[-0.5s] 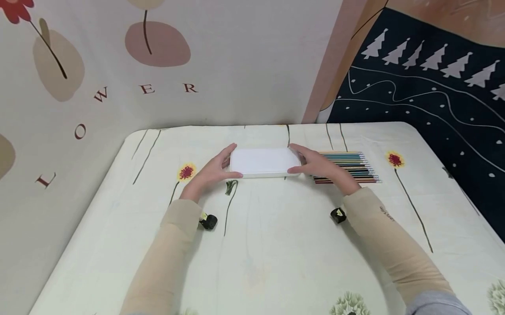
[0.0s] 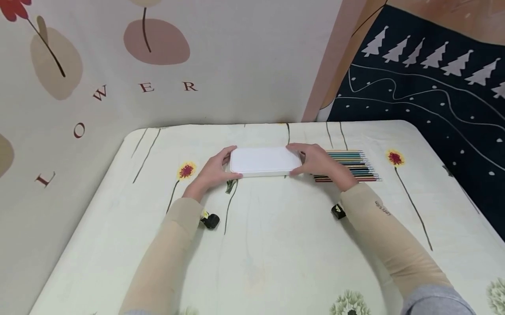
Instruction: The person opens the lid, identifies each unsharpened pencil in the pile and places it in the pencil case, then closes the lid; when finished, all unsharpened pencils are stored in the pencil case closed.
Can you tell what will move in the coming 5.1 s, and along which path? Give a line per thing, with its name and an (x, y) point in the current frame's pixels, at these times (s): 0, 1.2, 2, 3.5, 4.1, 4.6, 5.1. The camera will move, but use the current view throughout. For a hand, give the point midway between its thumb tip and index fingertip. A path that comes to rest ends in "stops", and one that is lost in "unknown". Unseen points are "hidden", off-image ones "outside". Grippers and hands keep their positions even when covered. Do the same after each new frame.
white plastic pencil case: (265, 161) (268, 162) (269, 153) stops
right hand: (281, 160) (291, 149) (293, 132) (325, 134) (356, 144) (362, 156) (360, 158)

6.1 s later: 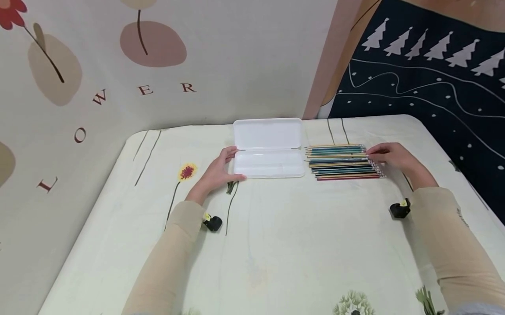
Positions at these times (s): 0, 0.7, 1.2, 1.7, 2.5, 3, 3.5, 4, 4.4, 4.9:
yellow unsharpened pencil: (339, 156) (341, 151) (341, 146) (332, 147) (308, 150) (301, 153) (292, 154) (280, 155) (276, 156) (271, 159)
right hand: (362, 154) (367, 141) (368, 137) (358, 136) (333, 135) (326, 138) (317, 141) (304, 143) (297, 146) (291, 151)

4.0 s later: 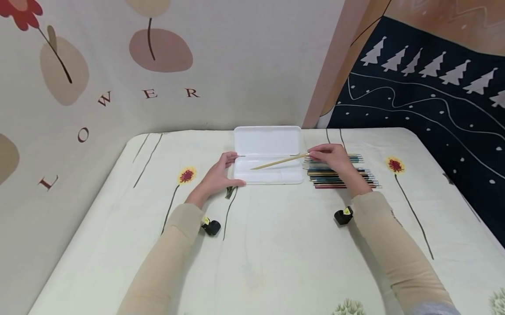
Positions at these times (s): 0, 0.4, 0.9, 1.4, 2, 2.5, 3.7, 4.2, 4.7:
yellow unsharpened pencil: (280, 162) (276, 162) (271, 165) (271, 166) (267, 169) stops
right hand: (304, 151) (297, 154) (290, 158) (290, 160) (292, 159) (295, 158) (324, 155) (347, 154) (363, 161)

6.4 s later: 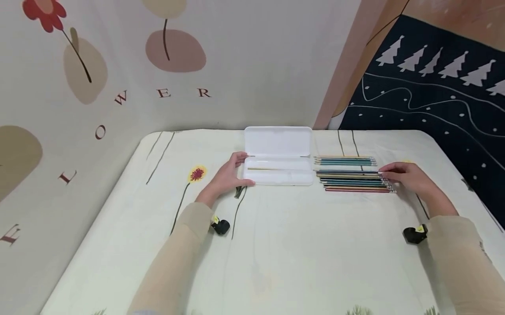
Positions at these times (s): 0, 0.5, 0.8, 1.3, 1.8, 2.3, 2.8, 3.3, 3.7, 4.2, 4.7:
dark blue unsharpened pencil: (348, 172) (351, 168) (351, 166) (350, 161) (340, 156) (321, 159) (294, 162) (280, 165) stops
right hand: (375, 171) (378, 165) (380, 160) (380, 155) (368, 148) (347, 149) (320, 154) (305, 158) (301, 160) (305, 158) (314, 156)

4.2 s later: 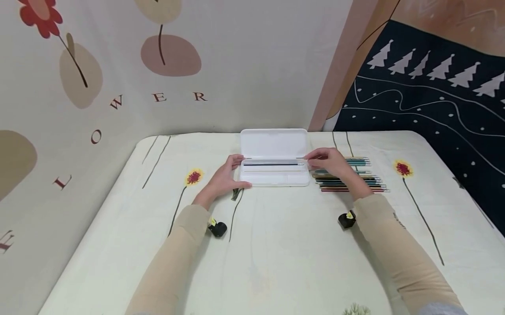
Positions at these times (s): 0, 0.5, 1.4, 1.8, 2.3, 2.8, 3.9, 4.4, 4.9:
right hand: (301, 159) (310, 157) (354, 157) (372, 162) (369, 174) (370, 176) (369, 176) (369, 177) (371, 171)

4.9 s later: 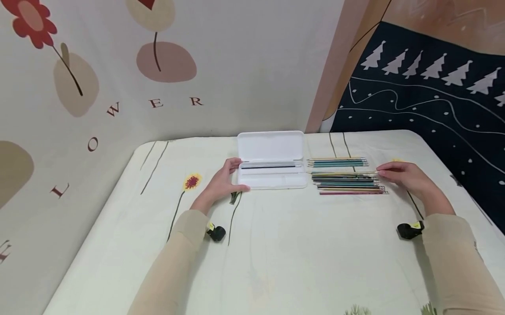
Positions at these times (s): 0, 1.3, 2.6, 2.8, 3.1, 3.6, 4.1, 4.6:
yellow unsharpened pencil: (346, 174) (324, 162) (283, 167) (279, 168) (274, 170) stops
right hand: (368, 171) (350, 152) (305, 158) (300, 160) (296, 163) (295, 163) (298, 161) (307, 159)

